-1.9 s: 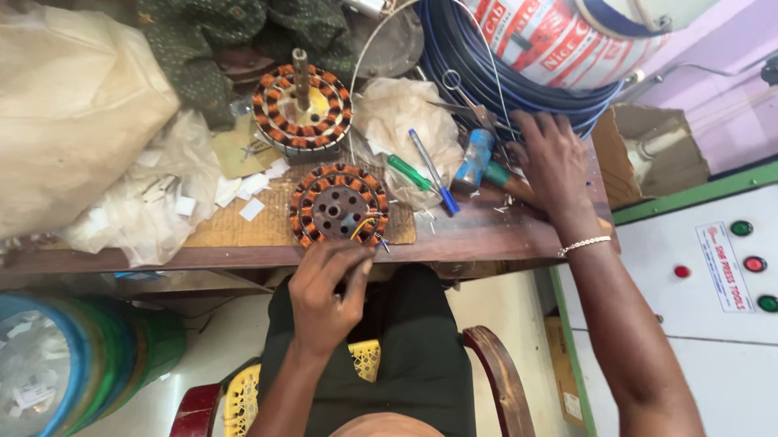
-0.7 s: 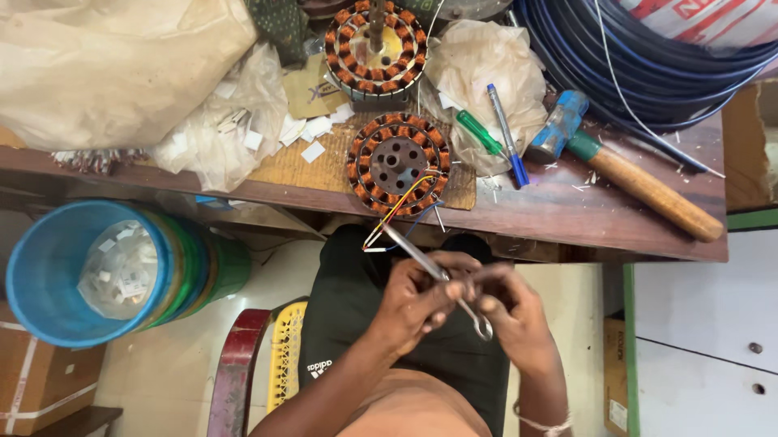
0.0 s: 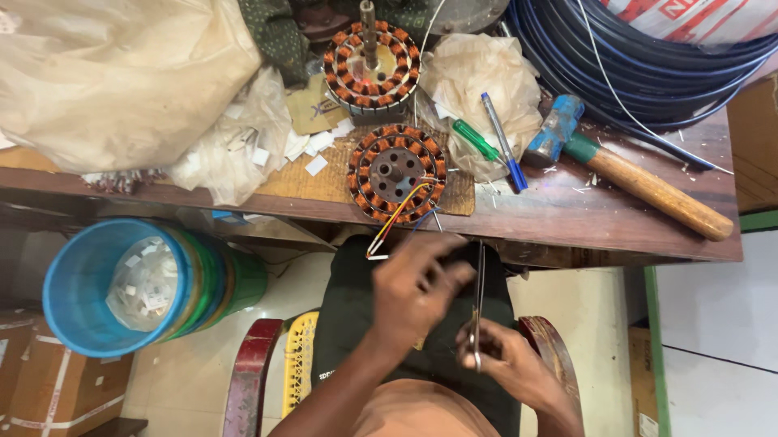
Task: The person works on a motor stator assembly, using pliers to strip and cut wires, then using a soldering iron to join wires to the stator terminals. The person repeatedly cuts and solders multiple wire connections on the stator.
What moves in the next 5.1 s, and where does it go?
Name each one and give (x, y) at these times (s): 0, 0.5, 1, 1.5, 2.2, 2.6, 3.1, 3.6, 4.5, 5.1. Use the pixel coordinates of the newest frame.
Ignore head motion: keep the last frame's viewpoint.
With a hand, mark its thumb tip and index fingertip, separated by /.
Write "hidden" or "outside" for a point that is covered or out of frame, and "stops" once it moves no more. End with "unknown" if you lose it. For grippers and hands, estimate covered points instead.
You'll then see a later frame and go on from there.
metal scissors: (479, 303) (442, 262) (447, 259) (449, 261) (494, 253) (459, 245) (457, 241) (455, 251) (435, 235) (450, 230)
left hand: (469, 268)/(459, 239) (427, 222)/(434, 209) (427, 224)/(426, 214) (431, 225)/(425, 219) (424, 209)/(419, 194) (428, 196)/(427, 183) (432, 201)/(433, 186) (428, 197)/(431, 179) (429, 194)/(428, 184) (426, 199)/(425, 189)
right hand: (462, 362)/(459, 339) (429, 316)/(439, 271) (438, 309)/(453, 267) (439, 313)/(459, 282) (462, 312)/(466, 278) (437, 299)/(453, 250) (439, 298)/(455, 256) (444, 313)/(450, 270) (420, 294)/(438, 257) (434, 280)/(468, 239)

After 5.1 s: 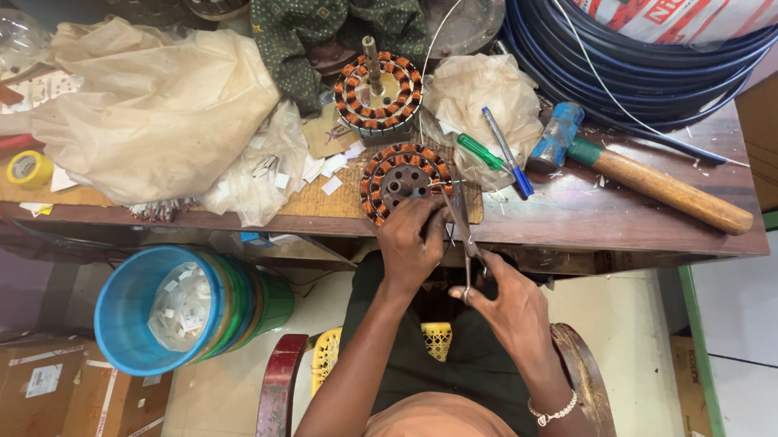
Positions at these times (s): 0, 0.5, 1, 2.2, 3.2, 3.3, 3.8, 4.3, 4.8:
metal scissors: (468, 243) (463, 238) (466, 242) (548, 230) (471, 218) (470, 218) (465, 219) (474, 228) (553, 107)
left hand: (439, 211)/(437, 202) (438, 212)/(434, 204) (438, 214)/(436, 207) (429, 197)/(425, 182) (441, 194)/(438, 179) stops
right hand: (453, 290)/(484, 250) (458, 286)/(483, 245) (461, 295)/(492, 249) (523, 286)/(537, 227) (480, 269)/(502, 230) (482, 272)/(503, 240) (480, 270)/(500, 232) (497, 270)/(515, 238) (593, 156)/(621, 134)

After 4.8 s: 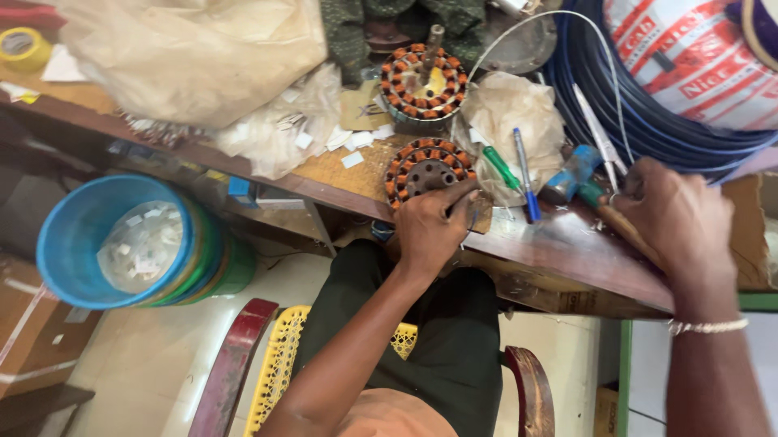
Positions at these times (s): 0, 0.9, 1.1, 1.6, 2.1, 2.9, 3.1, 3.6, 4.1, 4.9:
metal scissors: (607, 146) (594, 160) stops
copper-wound stator with dark hub and coloured lead wires: (430, 177) (409, 178) (395, 175) (366, 185) (309, 184) (331, 196) (331, 199) (340, 196) (349, 191) (307, 203)
left hand: (474, 193)/(474, 177) (405, 272)/(407, 264) (397, 276)/(396, 265) (374, 259)/(369, 248) (346, 246)/(340, 237) (377, 259)/(366, 243) (379, 260)/(366, 246) (374, 258)/(366, 262) (325, 262)/(336, 253) (332, 246)/(344, 250)
right hand: (609, 202)/(638, 189) (496, 308)/(490, 299) (536, 268)/(538, 266) (441, 179)/(442, 159) (483, 156)/(500, 136) (391, 252)/(397, 241) (391, 265)/(392, 247) (392, 257)/(391, 251) (392, 248)/(387, 240) (368, 255)/(366, 244)

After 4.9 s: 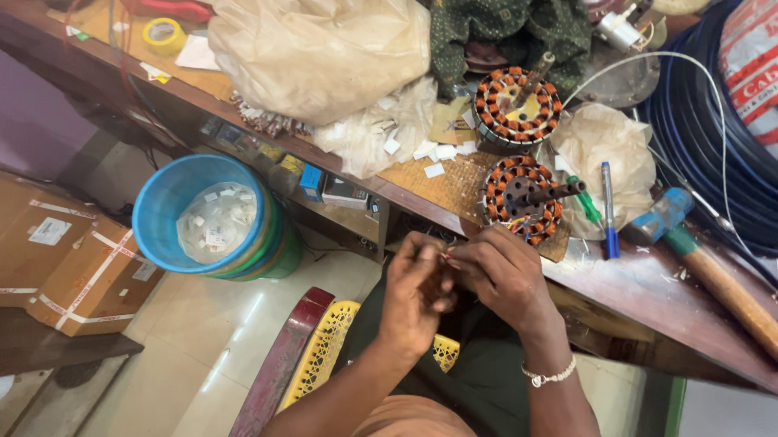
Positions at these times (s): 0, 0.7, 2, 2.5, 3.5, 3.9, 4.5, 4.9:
test cable with red and yellow sleeves and black socket: hidden hidden hidden hidden (458, 329) (505, 352) (534, 358) (541, 200)
left hand: (420, 248)/(429, 254) (434, 246)/(439, 262) (442, 257)/(435, 243) (197, 128)/(189, 126) (384, 294)/(396, 303) (359, 326)/(365, 340) (375, 312)/(402, 304) (374, 266)/(396, 255)
right hand: (454, 262)/(457, 250) (444, 263)/(452, 251) (487, 250)/(479, 230) (482, 326)/(474, 327) (588, 342)/(571, 327) (653, 375)/(632, 346) outside outside

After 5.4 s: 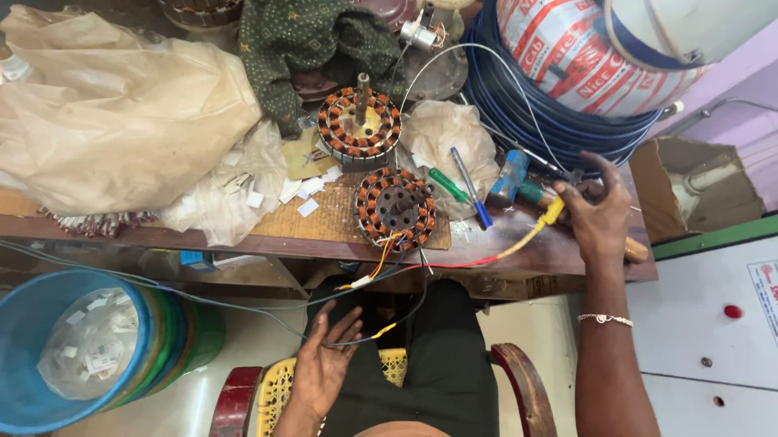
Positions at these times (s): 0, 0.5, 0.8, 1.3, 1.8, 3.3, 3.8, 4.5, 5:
copper-wound stator with dark hub and coloured lead wires: (395, 209) (395, 209) (395, 209) (395, 209) (395, 209) (395, 209) (376, 207) (373, 211) (372, 213)
test cable with red and yellow sleeves and black socket: (468, 263) (424, 245) (412, 249) (435, 247) (435, 247) (422, 237) (407, 250) stops
left hand: (322, 315)/(336, 300) (386, 352)/(391, 335) (402, 342)/(410, 334) (422, 375)/(435, 364) (433, 363)/(448, 351) (374, 264)/(372, 261) (374, 319)/(366, 309) (368, 329)/(360, 325) (387, 329)/(382, 329)
right hand: (556, 182)/(582, 152) (470, 25)/outside outside (564, 105)/(560, 66) (479, 365)/(460, 347) (504, 342)/(502, 316) (519, 332)/(520, 306) (403, 307)/(403, 287) (396, 319)/(396, 306)

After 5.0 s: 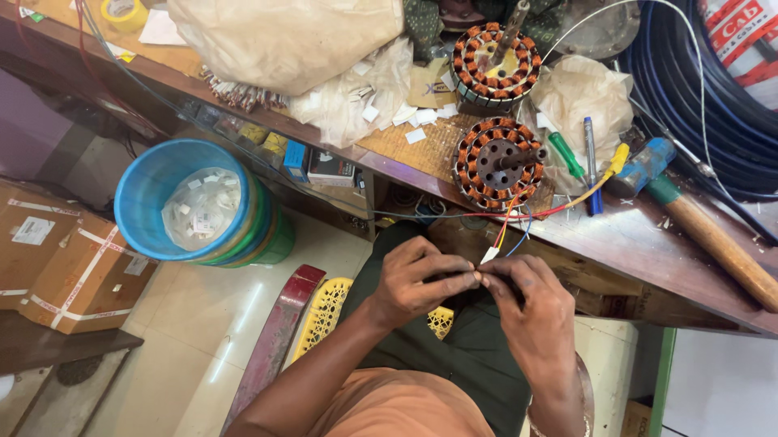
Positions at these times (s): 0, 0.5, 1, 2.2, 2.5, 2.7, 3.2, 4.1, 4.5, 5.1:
copper-wound stator with dark hub and coloured lead wires: (500, 164) (499, 166) (501, 167) (504, 169) (492, 177) (490, 179) (502, 169) (500, 169) (491, 167) (484, 169)
test cable with red and yellow sleeves and black socket: (513, 217) (512, 220) (523, 220) (524, 223) (518, 228) (521, 230) (529, 222) (527, 226) stops
left hand: (474, 283)/(474, 279) (474, 285)/(453, 216) (468, 286)/(466, 256) (454, 272)/(448, 250) (468, 270)/(461, 258) (457, 257)/(457, 254) (473, 255)/(475, 239) (509, 201)/(511, 188) (524, 209)/(527, 194) (512, 203)/(536, 183)
right hand: (485, 277)/(489, 264) (487, 283)/(492, 271) (477, 286)/(480, 271) (474, 262)/(482, 255) (472, 262)/(482, 257) (473, 261)/(479, 258) (492, 252)/(497, 246) (537, 214)/(540, 197) (544, 201)/(556, 193) (616, 161)/(642, 144)

